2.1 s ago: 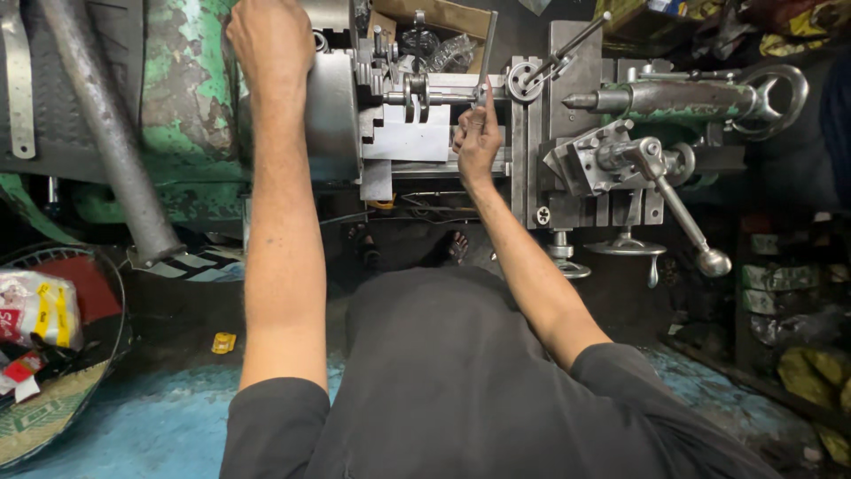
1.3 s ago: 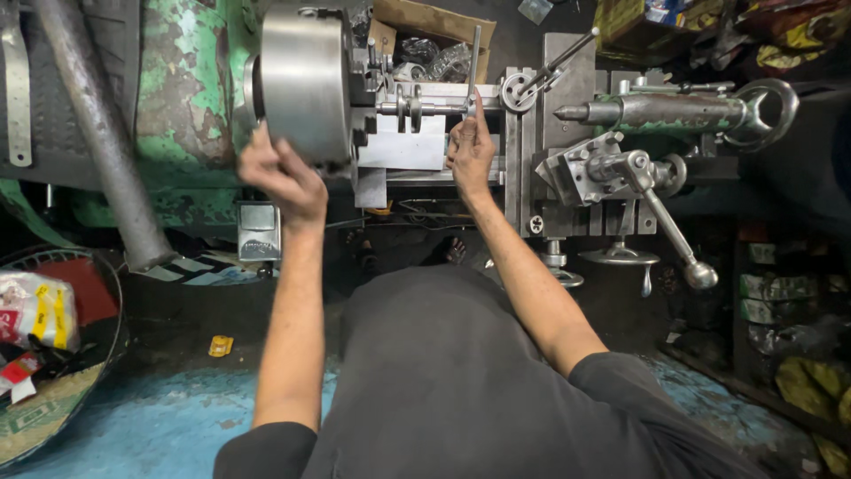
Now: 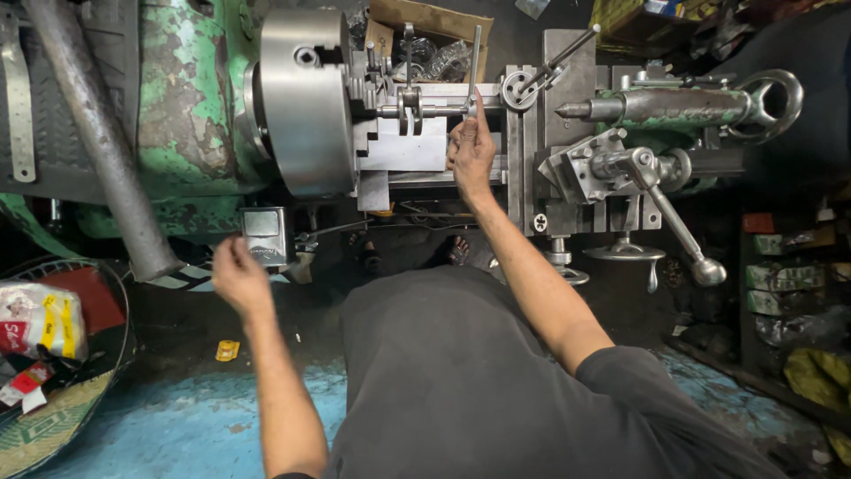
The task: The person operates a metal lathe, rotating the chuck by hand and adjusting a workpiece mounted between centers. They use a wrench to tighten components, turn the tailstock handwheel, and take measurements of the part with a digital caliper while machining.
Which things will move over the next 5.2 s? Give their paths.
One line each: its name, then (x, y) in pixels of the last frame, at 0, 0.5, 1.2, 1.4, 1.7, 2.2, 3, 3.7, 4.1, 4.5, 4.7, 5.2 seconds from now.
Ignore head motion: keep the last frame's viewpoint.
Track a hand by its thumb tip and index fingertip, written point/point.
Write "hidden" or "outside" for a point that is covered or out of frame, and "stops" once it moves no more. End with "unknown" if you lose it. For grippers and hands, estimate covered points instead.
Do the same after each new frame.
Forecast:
two-handled steel threading die holder: (472, 106) (473, 105) (472, 102) (472, 102) (469, 101) (469, 103) (465, 103) (468, 104) (469, 105) (464, 120) (480, 129) (474, 129)
left hand: (245, 236)/(236, 236) (293, 248)/(246, 226) (274, 238)/(239, 228) (276, 240)/(240, 225) (280, 243)/(248, 230) (292, 243)/(258, 220) (305, 241)/(271, 216) (301, 241)/(269, 218) (301, 241)/(269, 218) (300, 234)/(260, 221) (261, 233)/(237, 230) (282, 245)/(248, 230)
right hand: (468, 122)/(476, 92) (470, 121)/(477, 92) (472, 115)/(474, 88) (473, 114)/(475, 89) (474, 115)/(473, 92) (470, 122)/(471, 97) (479, 169)/(499, 145) (492, 127)/(452, 137) (472, 124)/(457, 140) (466, 138)/(458, 149) (479, 143)/(478, 146) (472, 148)/(477, 153)

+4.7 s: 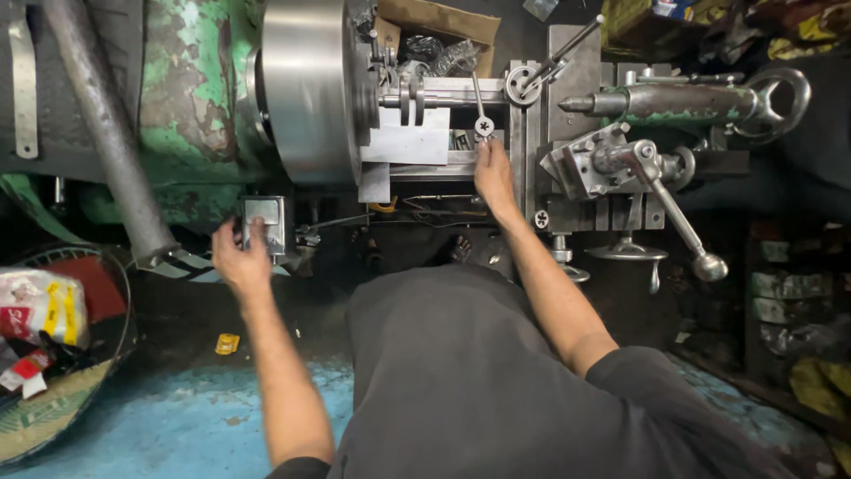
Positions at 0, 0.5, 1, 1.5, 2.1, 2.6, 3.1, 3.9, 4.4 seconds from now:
T-handle steel chuck key: hidden hidden hidden hidden (360, 252) (317, 222) (311, 193) (335, 238) (350, 233)
left hand: (262, 224)/(238, 221) (282, 236)/(249, 221) (290, 233)/(255, 212) (330, 224)/(318, 207) (370, 264)/(359, 276) (329, 231)/(320, 219) (339, 183)/(314, 186) (353, 224)/(339, 232) (367, 222)/(354, 223)
right hand: (482, 141)/(482, 143) (475, 145)/(480, 150) (483, 152)/(493, 146) (463, 171)/(462, 155) (472, 216)/(466, 206) (455, 225)/(444, 212) (464, 216)/(442, 221) (483, 196)/(478, 203) (525, 196)/(515, 199)

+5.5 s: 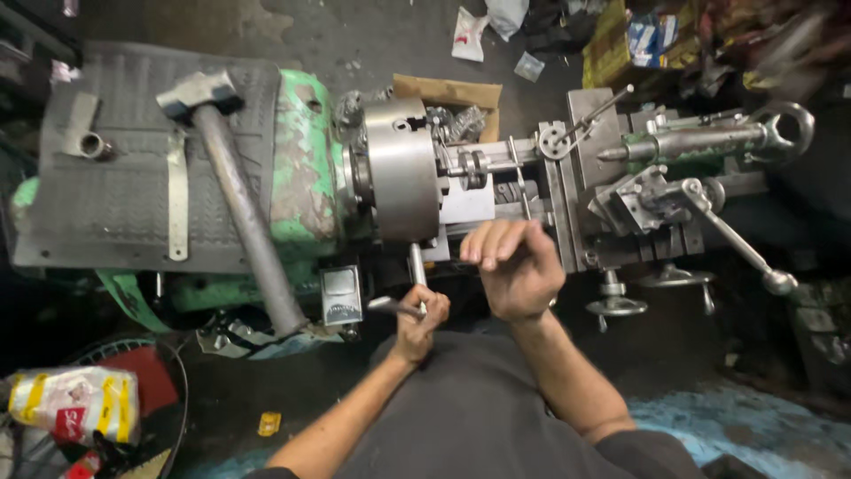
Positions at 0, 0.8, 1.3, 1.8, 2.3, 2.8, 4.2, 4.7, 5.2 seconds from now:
T-handle steel chuck key: (420, 303) (419, 292) (405, 278) (410, 254) (351, 40) (371, 46) (386, 5) (366, 53) (351, 37)
left hand: (441, 306)/(432, 311) (407, 290)/(366, 280) (375, 284)/(388, 251) (396, 236)/(392, 252) (359, 12)/(354, 23) (391, 37)/(387, 39) (411, 54)/outside (384, 80)/(370, 60) (367, 42)/(348, 32)
right hand: (544, 225)/(515, 260) (466, 278)/(472, 284) (474, 231)/(459, 226) (503, 233)/(494, 237) (515, 270)/(505, 274) (489, 267)/(479, 268) outside (655, 129)/(655, 111) (490, 135)/(462, 147)

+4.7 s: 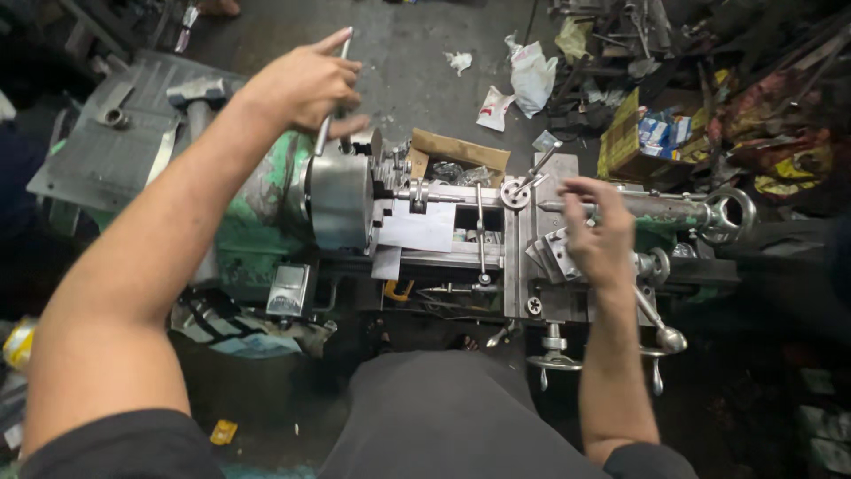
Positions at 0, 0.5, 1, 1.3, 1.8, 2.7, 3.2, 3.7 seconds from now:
small steel crankshaft with connecting rod: (418, 197) (418, 197) (486, 220) (526, 249) (507, 266) (487, 283) (411, 288) (460, 234)
T-handle steel chuck key: (332, 100) (334, 89) (368, 99) (344, 144) stops
left hand: (350, 123)/(343, 107) (350, 96)/(338, 86) (362, 139)/(358, 120) (450, 266)/(449, 248) (455, 283)/(450, 267) (456, 294)/(447, 254) (402, 258)/(425, 260) (449, 285)/(454, 261)
right hand: (566, 195)/(566, 179) (455, 188)/(437, 197) (503, 195)/(486, 195) (560, 231)/(535, 220) (560, 251)/(532, 238) (492, 259)/(482, 260) (450, 269)/(431, 276) (488, 213)/(465, 214)

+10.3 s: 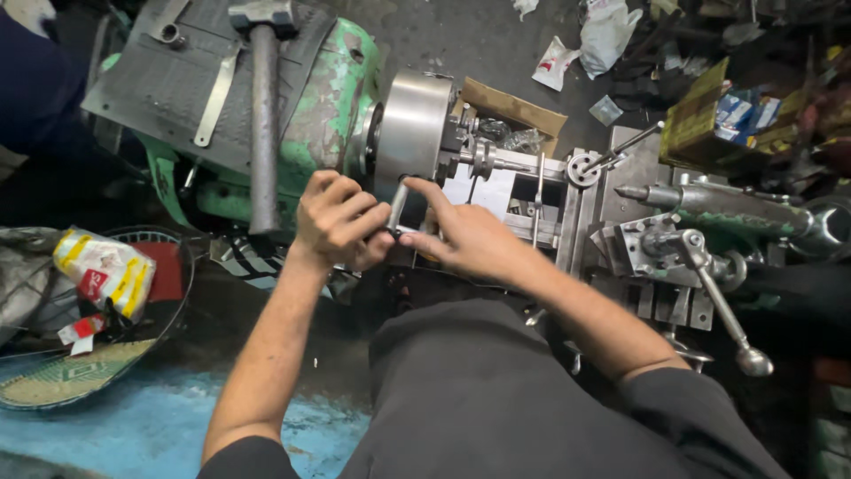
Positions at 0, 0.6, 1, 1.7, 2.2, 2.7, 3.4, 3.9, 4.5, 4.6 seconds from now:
T-handle steel chuck key: (395, 224) (392, 247) (378, 253) (384, 249) (384, 253) (373, 292) (378, 258) hidden hidden hidden
left hand: (390, 222)/(386, 207) (356, 219)/(372, 226) (374, 263)/(388, 278) (430, 192)/(406, 202) (392, 247)/(396, 227) (376, 306)/(378, 298) (381, 263)/(374, 248) (358, 279)/(350, 261) (352, 274)/(314, 253) (347, 274)/(305, 255)
right hand: (408, 244)/(407, 184) (383, 265)/(387, 243) (390, 251)/(342, 207) (382, 281)/(393, 239) (398, 295)/(386, 263) (513, 325)/(504, 318) (514, 333)/(512, 327) (473, 329)/(473, 324) (468, 283)/(474, 288) (487, 270)/(492, 277)

